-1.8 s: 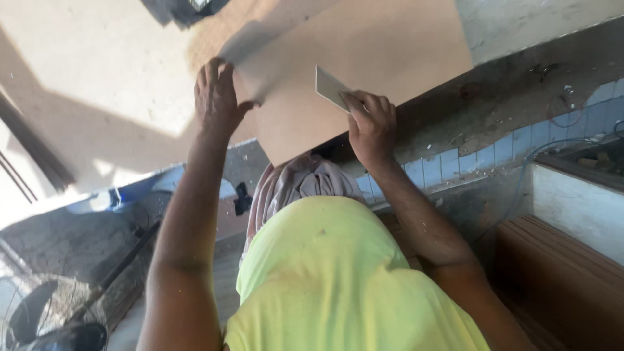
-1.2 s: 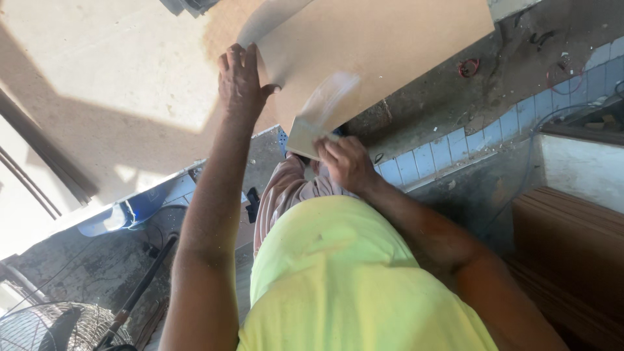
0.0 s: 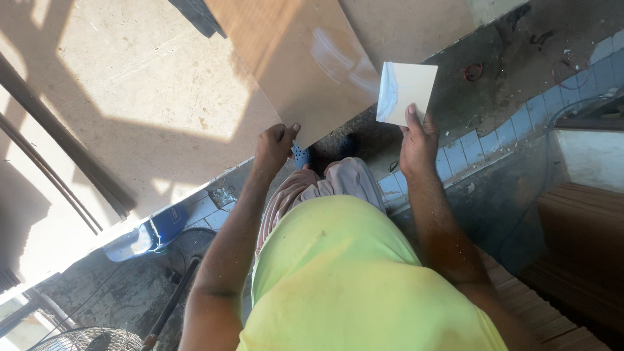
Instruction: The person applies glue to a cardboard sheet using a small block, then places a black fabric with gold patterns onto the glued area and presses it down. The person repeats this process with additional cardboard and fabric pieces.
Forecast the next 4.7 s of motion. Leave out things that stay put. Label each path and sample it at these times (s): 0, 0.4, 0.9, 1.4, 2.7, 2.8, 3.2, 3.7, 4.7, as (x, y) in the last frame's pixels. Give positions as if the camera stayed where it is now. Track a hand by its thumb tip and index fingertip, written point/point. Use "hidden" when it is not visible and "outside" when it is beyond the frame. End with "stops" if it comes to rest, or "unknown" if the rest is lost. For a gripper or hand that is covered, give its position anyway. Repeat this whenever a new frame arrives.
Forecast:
brown cardboard sheet: (288, 44) (289, 43) (294, 42) (282, 32) (295, 63) (296, 66) (306, 70) (330, 60) (339, 57)
small square glue spreader: (406, 94) (354, 80) (375, 62) (339, 43) (369, 37) (349, 80) (396, 47) (281, 140) (268, 135)
left hand: (297, 124)/(292, 143) (280, 106)/(261, 70) (283, 106)/(264, 70) (278, 99)/(267, 67) (213, 126)/(198, 97) (216, 124)/(197, 91) (224, 129)/(206, 96) (249, 116)/(219, 73) (249, 107)/(237, 72)
right hand: (412, 111)/(409, 101) (368, 105)/(360, 84) (380, 87)/(380, 78) (352, 61)/(347, 50) (385, 60)/(382, 45) (366, 96)/(353, 79) (401, 71)/(404, 57) (304, 157)/(294, 139) (287, 143)/(278, 133)

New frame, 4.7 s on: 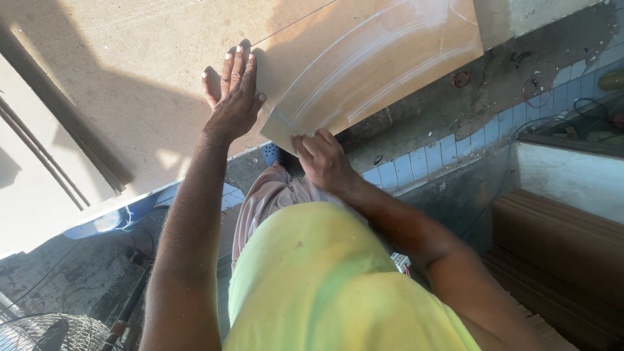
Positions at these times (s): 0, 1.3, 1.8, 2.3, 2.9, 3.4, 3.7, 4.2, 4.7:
brown cardboard sheet: (363, 57) (365, 50) outside outside (329, 22) (343, 16) (353, 63) (354, 69) (358, 83)
small square glue spreader: (285, 131) (336, 137) (430, 73) (352, 136) (407, 70) (379, 116) (436, 95) (426, 70) (376, 108)
left hand: (262, 98)/(253, 59) (262, 84)/(249, 57) (308, 102)/(300, 120) (300, 95)/(287, 46) (306, 101)/(291, 60) (296, 93)/(295, 62) (313, 134)/(292, 97) (286, 152)/(233, 120) (290, 153)/(238, 121)
right hand: (304, 140)/(296, 129) (347, 146)/(340, 138) (418, 91)/(413, 86) (346, 149)/(345, 134) (409, 89)/(412, 80) (381, 133)/(375, 128) (436, 106)/(429, 99) (413, 93)/(412, 96) (374, 124)/(371, 125)

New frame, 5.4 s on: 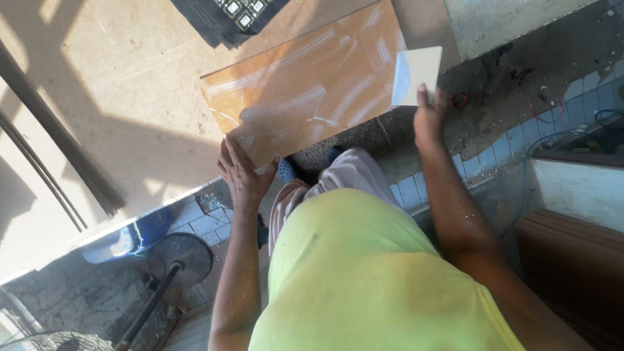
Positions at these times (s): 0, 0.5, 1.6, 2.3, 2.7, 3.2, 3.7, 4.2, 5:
small square glue spreader: (416, 76) (488, 48) outside stops
black fabric with gold calligraphy: (232, 16) (232, 16) outside (304, 48) (342, 115) (273, 224) (291, 160) (293, 97) (294, 77)
left hand: (277, 161)/(227, 137) (262, 85)/(247, 69) (298, 71)/(301, 63) (219, 86)/(218, 79) (296, 225)/(300, 210) (135, 325)/(129, 322) (155, 212)/(152, 209) (170, 101)/(167, 99) (168, 80)/(161, 74)
right hand: (418, 86)/(421, 82) (484, 64)/(480, 62) (335, 67)/(337, 33) (304, 176)/(305, 155) (309, 114)/(311, 100) (365, 144)/(360, 141) (388, 113)/(388, 107) (379, 34)/(382, 33) (388, 7)/(394, 6)

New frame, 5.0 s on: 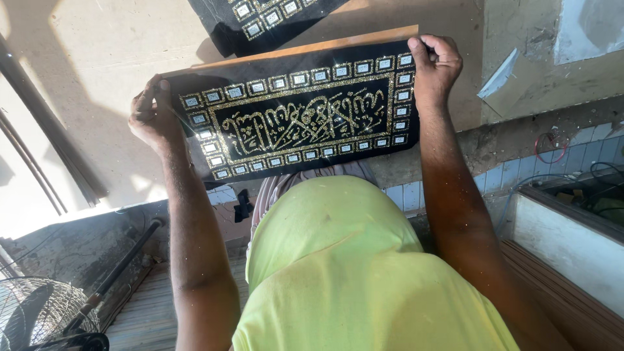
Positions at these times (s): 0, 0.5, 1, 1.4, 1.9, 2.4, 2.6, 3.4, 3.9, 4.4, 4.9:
black fabric with gold calligraphy: (302, 119) (303, 115) (311, 113) (312, 114) (312, 115) (313, 115) (305, 104) (295, 91) (291, 89) (312, 94) (329, 89)
left hand: (164, 84)/(156, 76) (151, 88)/(143, 80) (147, 77)/(144, 79) (145, 78)/(142, 81) (152, 79)/(157, 86) (185, 122)/(185, 125) (171, 115)/(167, 114) (121, 96)/(127, 96) (118, 97)/(131, 90) (131, 101)/(138, 85) (120, 106)/(133, 89)
right hand: (411, 42)/(417, 40) (419, 36)/(427, 37) (440, 30)/(452, 31) (440, 39)/(450, 34) (444, 39)/(456, 35) (417, 94)/(420, 87) (413, 79)/(418, 80) (451, 64)/(456, 67) (479, 49)/(456, 46) (452, 58)/(440, 58) (488, 55)/(466, 40)

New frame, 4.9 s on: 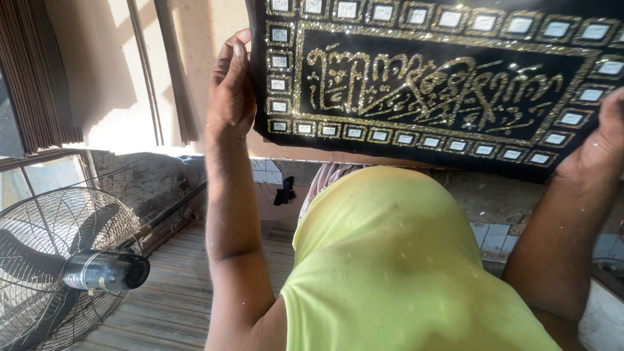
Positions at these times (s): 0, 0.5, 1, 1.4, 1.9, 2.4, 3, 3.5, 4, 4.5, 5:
black fabric with gold calligraphy: (429, 86) (455, 69) (406, 56) (409, 47) (410, 52) (411, 54) (411, 81) (418, 77) (385, 97) (383, 121) (386, 125)
left hand: (244, 50)/(257, 40) (269, 110)/(264, 84) (251, 103)/(250, 79) (263, 107)/(262, 88) (274, 117)/(270, 89) (275, 119)/(275, 99) (264, 131)/(265, 121) (275, 124)/(282, 99) (273, 130)/(275, 115) (292, 112)/(272, 99) (339, 100)/(313, 62)
right hand: (616, 95)/(593, 75) outside outside (569, 158)/(597, 140) (587, 136)/(577, 121) (588, 145)/(583, 126) (574, 178)/(573, 145) (601, 191)/(592, 140) (502, 175)/(505, 169) (499, 165)/(530, 159) (452, 110)/(507, 78)

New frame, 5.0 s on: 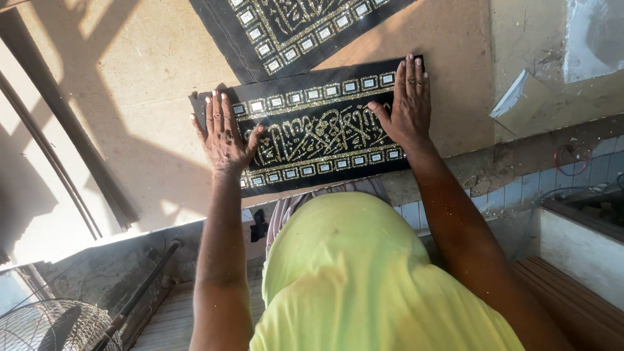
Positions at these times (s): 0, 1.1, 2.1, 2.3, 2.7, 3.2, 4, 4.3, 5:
black fabric with gold calligraphy: (317, 134) (314, 134) (301, 130) (300, 130) (291, 127) (300, 151) (347, 108) outside outside
left hand: (261, 128)/(222, 98) (319, 131)/(293, 95) (259, 160)/(220, 136) (257, 164)/(217, 140) (234, 163)/(186, 171) (282, 202)/(280, 198) (298, 164)/(292, 144) (168, 102)/(160, 73) outside
right hand: (369, 105)/(406, 62) (321, 124)/(344, 84) (356, 166)/(370, 120) (365, 179)/(373, 129) (378, 148)/(366, 129) (370, 206)/(376, 164) (430, 56)/(432, 48) outside outside

